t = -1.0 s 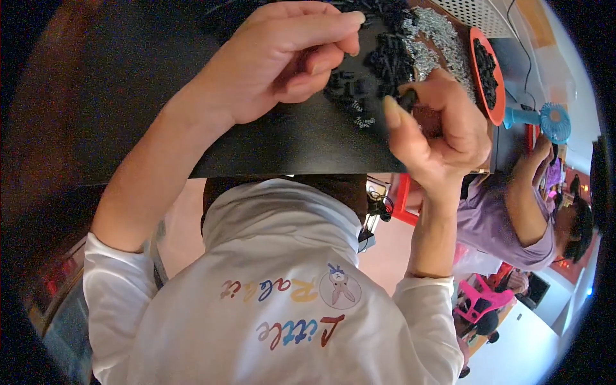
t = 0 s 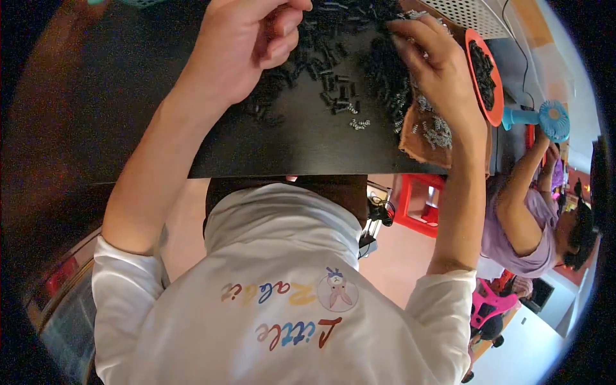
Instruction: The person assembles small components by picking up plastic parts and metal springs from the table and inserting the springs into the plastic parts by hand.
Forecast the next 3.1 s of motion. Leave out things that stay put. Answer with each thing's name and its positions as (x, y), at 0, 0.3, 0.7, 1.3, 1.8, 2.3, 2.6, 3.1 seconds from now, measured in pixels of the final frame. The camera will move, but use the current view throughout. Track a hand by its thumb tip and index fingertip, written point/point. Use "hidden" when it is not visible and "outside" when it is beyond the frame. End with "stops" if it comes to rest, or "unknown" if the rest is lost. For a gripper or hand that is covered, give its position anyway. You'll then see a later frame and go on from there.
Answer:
left hand: outside/(300, 7) outside outside outside outside outside outside/(308, 2) outside/(323, 25)
right hand: (404, 43)/(400, 28) (372, 29)/(366, 16) (384, 39)/(371, 21) (364, 53)/(359, 34) (375, 39)/(373, 27) (361, 38)/(359, 22) (365, 51)/(372, 40) (365, 54)/(371, 42)

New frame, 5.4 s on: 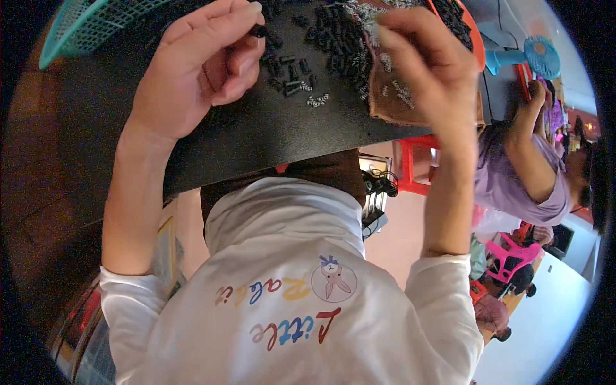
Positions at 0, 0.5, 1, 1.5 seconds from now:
small black plastic part: (258, 31) (258, 26) (258, 21) (261, 17)
left hand: (240, 10)/(255, 37) (239, 1)/(252, 33) outside/(257, 29) outside/(261, 22)
right hand: (377, 37)/(376, 26) (425, 48)/(421, 34) (415, 50)/(410, 37) (410, 46)/(414, 39)

